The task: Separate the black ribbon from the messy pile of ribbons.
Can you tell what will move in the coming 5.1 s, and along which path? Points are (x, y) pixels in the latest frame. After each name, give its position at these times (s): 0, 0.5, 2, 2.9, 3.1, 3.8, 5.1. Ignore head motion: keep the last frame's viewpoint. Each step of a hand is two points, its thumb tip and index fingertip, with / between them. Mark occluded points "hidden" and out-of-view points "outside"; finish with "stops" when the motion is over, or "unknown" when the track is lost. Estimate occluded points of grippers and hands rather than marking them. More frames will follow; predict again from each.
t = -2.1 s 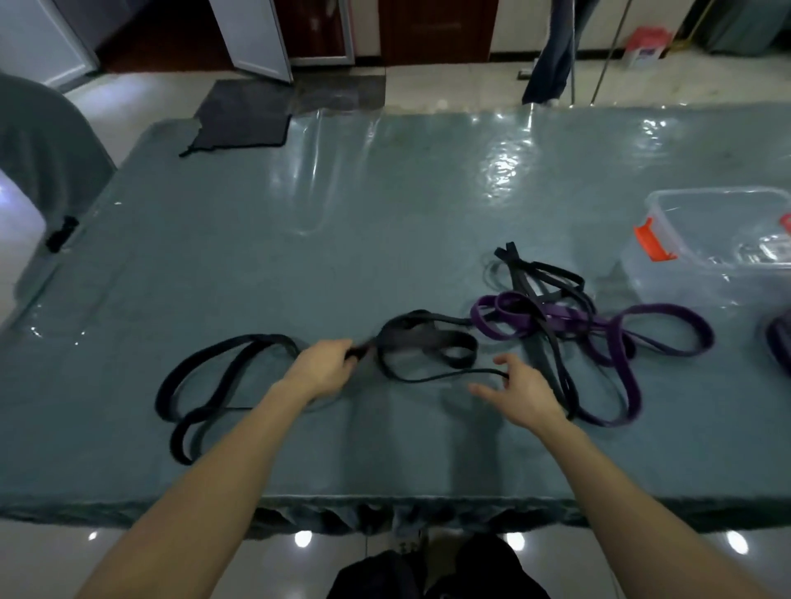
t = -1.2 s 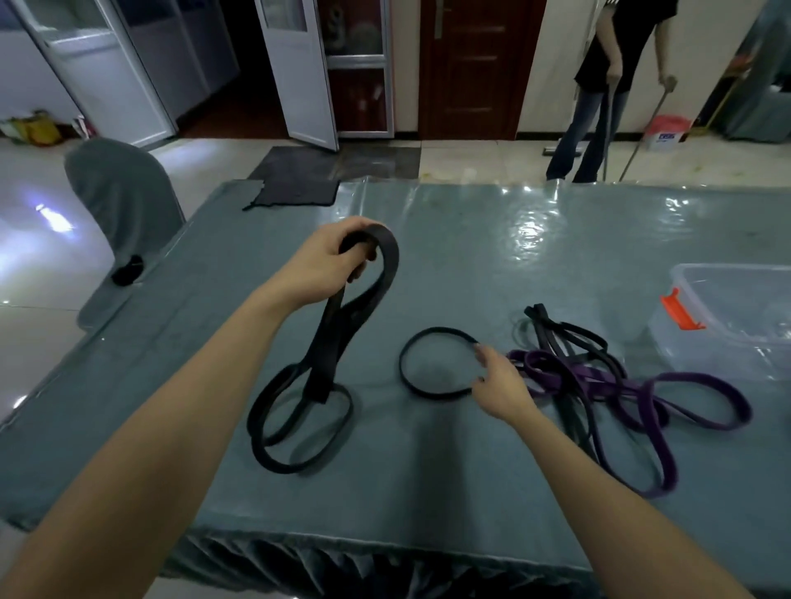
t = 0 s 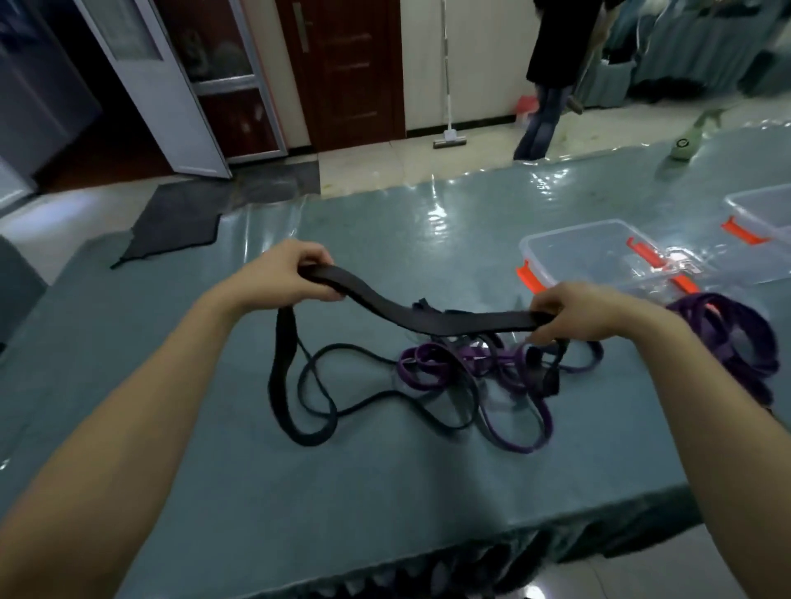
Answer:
wide black ribbon: (389, 315) (571, 218) outside outside outside outside outside
left hand: (342, 298)/(329, 288) (651, 134)/(621, 133) (771, 268)/(767, 259) outside outside outside outside
right hand: (532, 342)/(542, 330) (638, 324)/(625, 301) outside outside outside outside outside

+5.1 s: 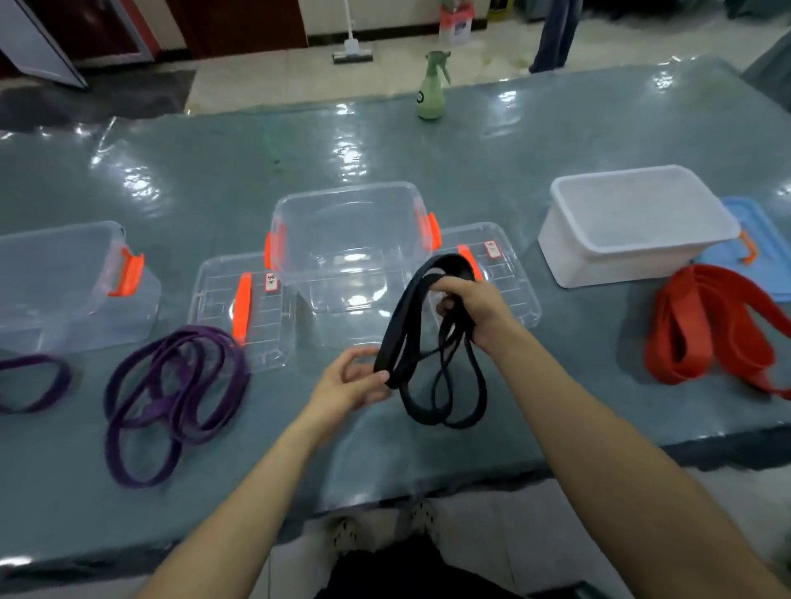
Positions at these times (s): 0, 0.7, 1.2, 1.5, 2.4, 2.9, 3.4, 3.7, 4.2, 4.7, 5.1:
purple ribbon: (33, 383) (33, 383) (33, 383) (33, 383) (33, 383) (33, 383) (33, 383) (33, 383) (33, 383) (33, 383) outside
left hand: (386, 381)/(380, 360) (399, 392)/(395, 359) (256, 403)/(257, 380) (86, 444)/(76, 430) outside outside outside outside outside outside outside
right hand: (425, 293)/(436, 289) (473, 360)/(492, 359) (357, 372)/(361, 365) (148, 410)/(154, 399) outside outside outside outside outside outside outside

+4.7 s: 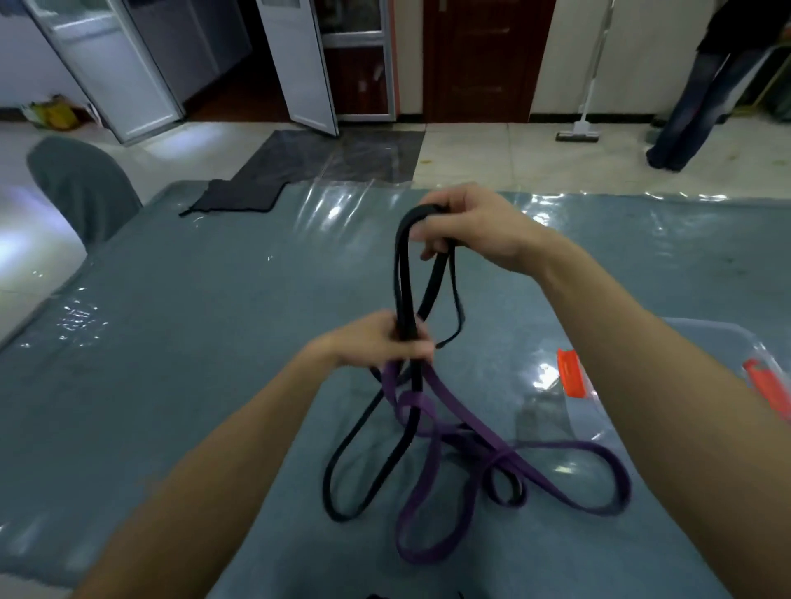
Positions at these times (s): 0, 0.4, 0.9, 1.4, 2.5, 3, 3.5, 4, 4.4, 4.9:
thin black ribbon: (408, 327) (430, 233) (408, 224) (418, 281) (493, 366) (488, 379) (434, 384) (436, 388) (435, 402) (512, 281)
purple ribbon: (476, 457) (437, 377) (426, 386) (412, 392) (427, 403) (420, 400) (326, 372) (312, 383) (301, 392) (306, 378)
left hand: (433, 352)/(432, 354) (373, 186)/(366, 199) (318, 158)/(323, 146) (362, 290)/(351, 279) (390, 407)/(384, 415) (401, 438)/(400, 427) (287, 329)/(291, 324) (248, 326)/(255, 312) (253, 347)/(248, 354) (511, 307)/(501, 244)
right hand: (409, 230)/(412, 239) (484, 230)/(488, 258) (472, 198)/(472, 228) (410, 209)/(431, 246) (525, 273)/(516, 300) (522, 309)/(509, 319) (472, 364)/(474, 386) (485, 380)/(487, 390) (491, 358)/(479, 373) (540, 133)/(529, 179)

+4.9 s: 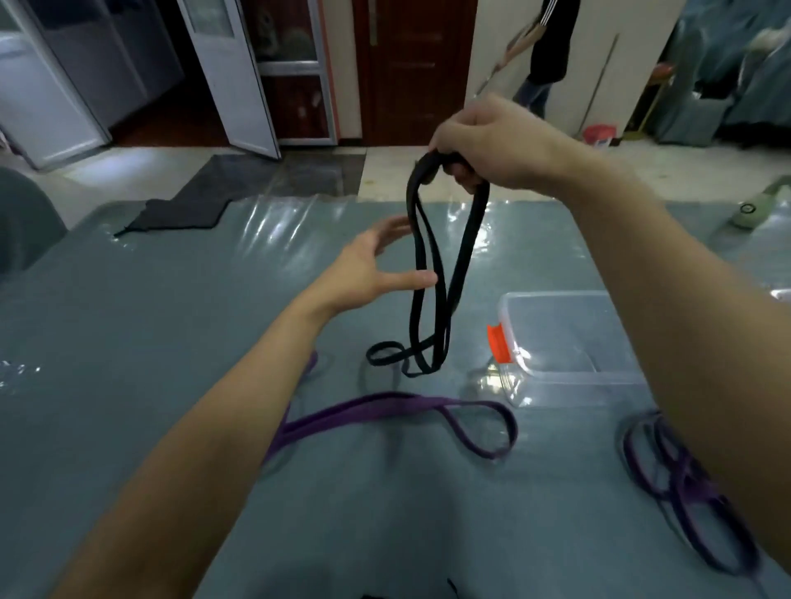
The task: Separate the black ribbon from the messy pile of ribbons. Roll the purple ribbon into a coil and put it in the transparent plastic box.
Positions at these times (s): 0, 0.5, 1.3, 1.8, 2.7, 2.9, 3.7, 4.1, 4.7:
thin black ribbon: (439, 266) (563, 202) (553, 369) (767, 393) outside outside outside outside hidden
left hand: (432, 276)/(422, 228) (498, 130)/(486, 156) (484, 334)/(486, 355) (757, 447)/(710, 432) outside outside outside outside (421, 496)/(405, 501)
right hand: (434, 134)/(432, 170) (625, 164)/(602, 141) (599, 232)/(580, 230) outside outside outside outside outside (494, 465)/(490, 450)

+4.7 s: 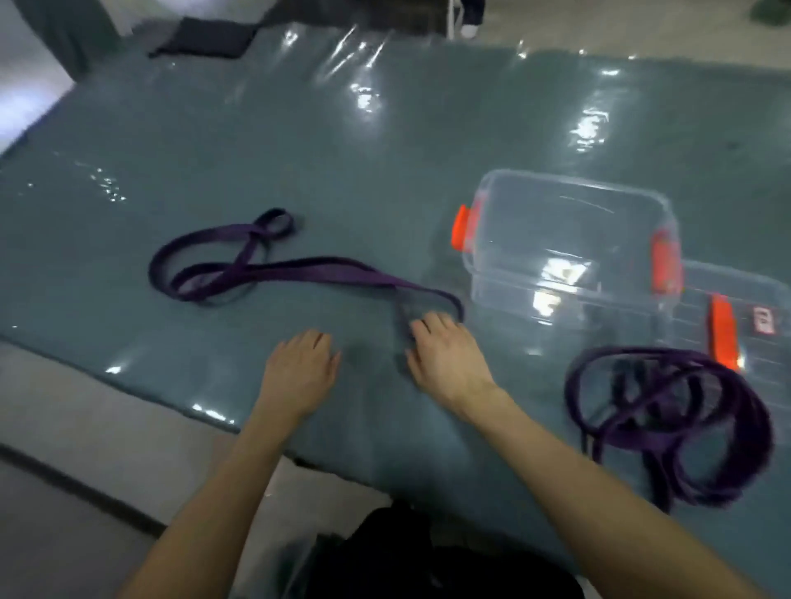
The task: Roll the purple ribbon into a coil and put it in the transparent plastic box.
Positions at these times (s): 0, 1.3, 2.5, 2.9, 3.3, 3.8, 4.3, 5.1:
purple ribbon: (284, 266) (315, 162) (328, 111) (315, 106) (307, 131) (443, 253) (634, 371) outside
left hand: (337, 355)/(324, 355) (340, 244)/(335, 220) outside (278, 37)/outside outside (277, 161)/(300, 167) (456, 337)/(478, 347) (721, 276)/(711, 287)
right hand: (414, 349)/(420, 336) (277, 45)/(320, 81) (429, 50)/(446, 122) (362, 217)/(391, 188) (268, 241)/(303, 189) (451, 294)/(456, 285) (674, 371)/(693, 339) outside

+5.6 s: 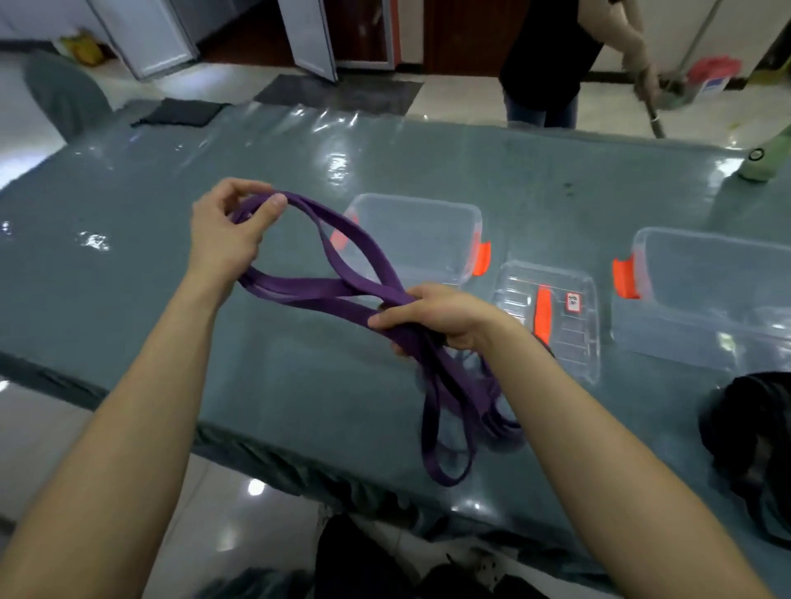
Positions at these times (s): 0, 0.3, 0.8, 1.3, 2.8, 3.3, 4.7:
purple ribbon: (371, 303) (212, 200) (254, 199) (254, 311) (206, 104) outside (363, 207)
left hand: (282, 196)/(270, 194) (139, 52)/(135, 36) (225, 185)/(226, 172) (240, 317)/(249, 297) outside outside (378, 150)/(394, 126)
right hand: (372, 326)/(379, 324) (250, 244)/(263, 245) (314, 253)/(320, 247) (294, 336)/(325, 316) outside outside (408, 170)/(428, 151)

